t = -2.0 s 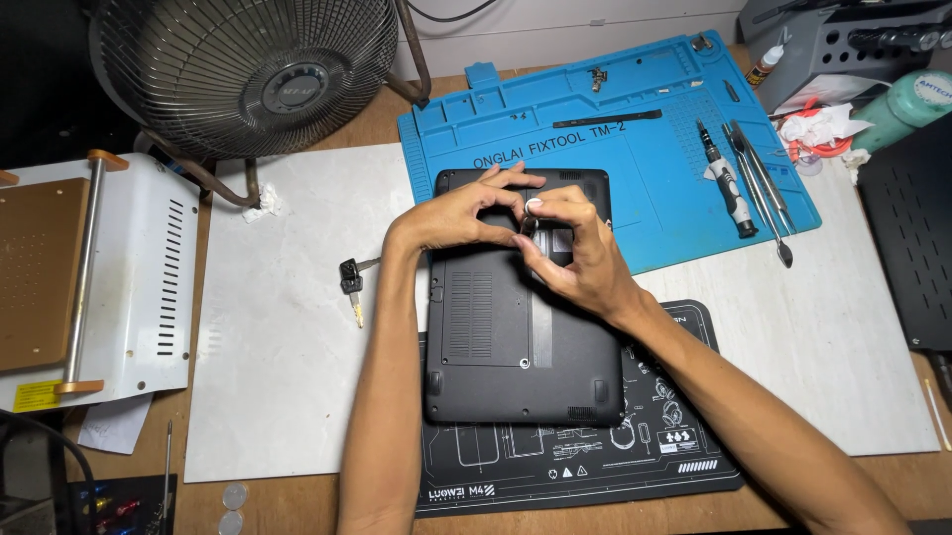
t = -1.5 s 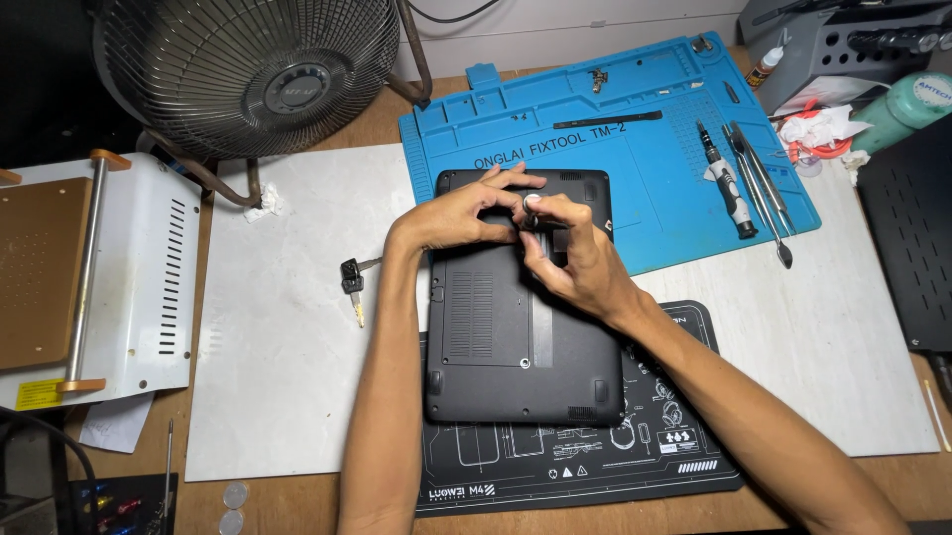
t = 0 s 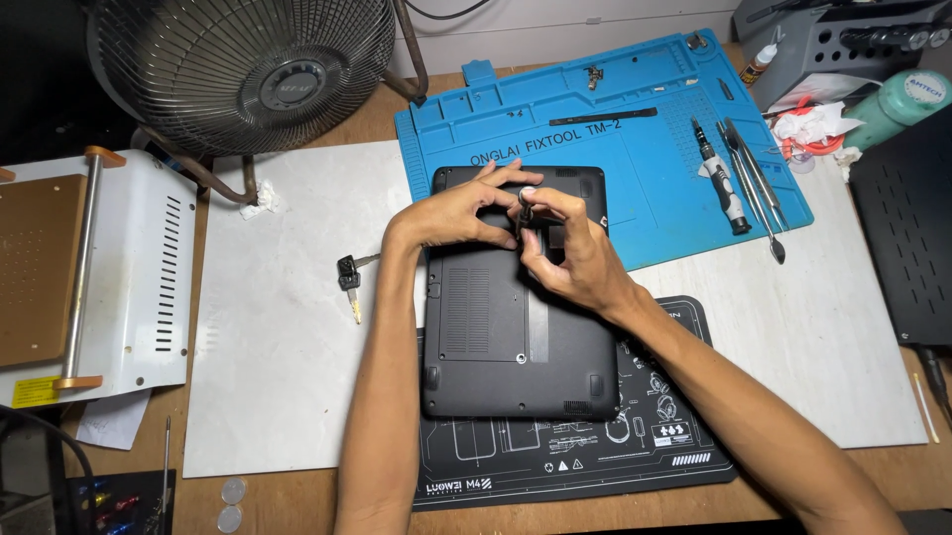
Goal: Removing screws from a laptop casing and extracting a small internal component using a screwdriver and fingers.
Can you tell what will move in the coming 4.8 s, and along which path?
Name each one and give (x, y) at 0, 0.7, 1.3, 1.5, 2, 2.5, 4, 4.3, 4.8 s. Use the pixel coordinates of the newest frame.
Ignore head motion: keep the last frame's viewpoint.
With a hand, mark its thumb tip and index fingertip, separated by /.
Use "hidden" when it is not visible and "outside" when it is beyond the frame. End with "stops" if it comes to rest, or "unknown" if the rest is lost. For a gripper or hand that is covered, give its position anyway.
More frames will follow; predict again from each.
precision screwdriver with silver cap: (525, 211) (538, 204) (553, 192) (576, 175) (634, 148) (637, 145) (650, 176) (642, 181) (631, 190)
left hand: (522, 251)/(529, 231) (522, 255)/(525, 234) (528, 244)/(526, 235) (527, 238)/(528, 230) (507, 150)/(508, 146) (520, 118)/(523, 111) (568, 173)/(549, 168) stops
right hand: (522, 231)/(523, 194) (534, 219)/(553, 176) (543, 205)/(582, 160) (572, 182)/(622, 138) (637, 140)/(686, 113) (638, 140)/(686, 114) (644, 180)/(689, 138) (631, 186)/(673, 142) (613, 200)/(645, 167)

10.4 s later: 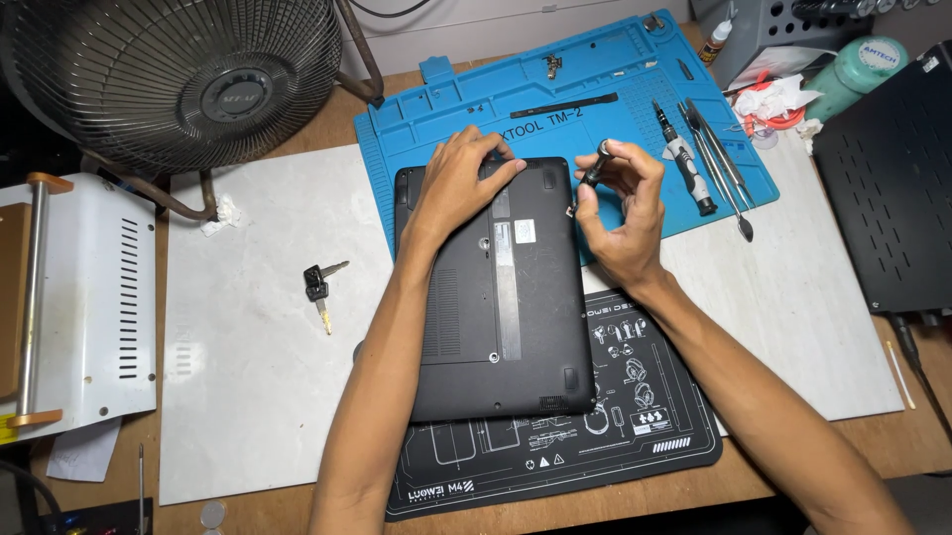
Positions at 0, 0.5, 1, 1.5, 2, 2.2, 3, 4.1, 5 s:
precision screwdriver with silver cap: (591, 172) (589, 171) (588, 174) (589, 172) (600, 173) (599, 173) (594, 169) (593, 186) (620, 164)
left hand: (522, 165)/(510, 162) (520, 161)/(515, 160) (561, 210)/(567, 189) (563, 212)/(569, 195) (566, 213)/(571, 194) (563, 208)/(562, 200) (557, 202)/(554, 198) (554, 197)/(551, 192) (466, 110)/(454, 127)
right hand: (580, 185)/(610, 146) (580, 183)/(606, 143) (571, 187)/(610, 142) (584, 185)/(609, 142) (592, 183)/(634, 148) (587, 184)/(636, 155) (587, 181)/(642, 140) (610, 168)/(596, 203) (588, 170)/(610, 169)

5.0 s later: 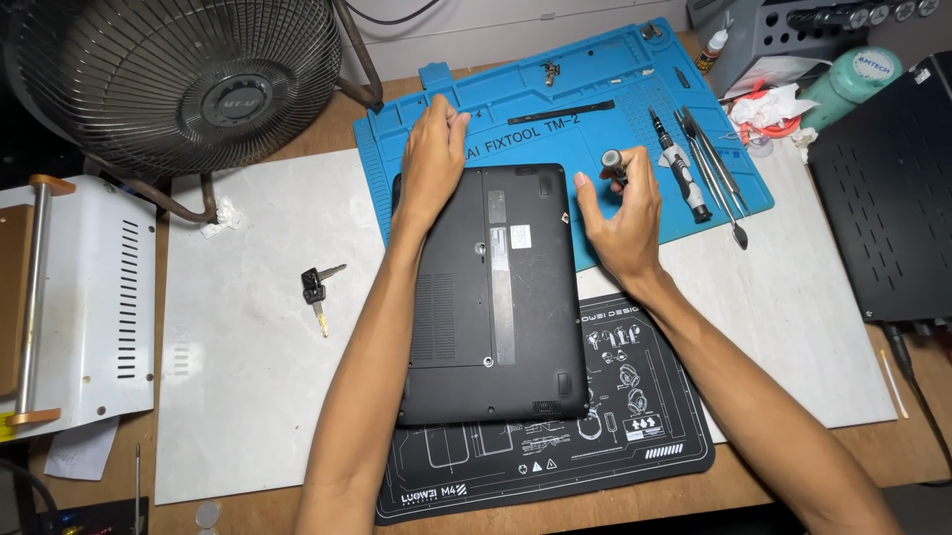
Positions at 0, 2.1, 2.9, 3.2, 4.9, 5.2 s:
precision screwdriver with silver cap: (614, 171) (618, 153) (624, 150) (544, 171) (391, 224) (393, 227)
right hand: (583, 176)/(605, 175) (600, 160)/(612, 145) (606, 155)/(616, 138) (526, 187)/(538, 159) (393, 245)/(385, 212) (390, 250)/(387, 215)

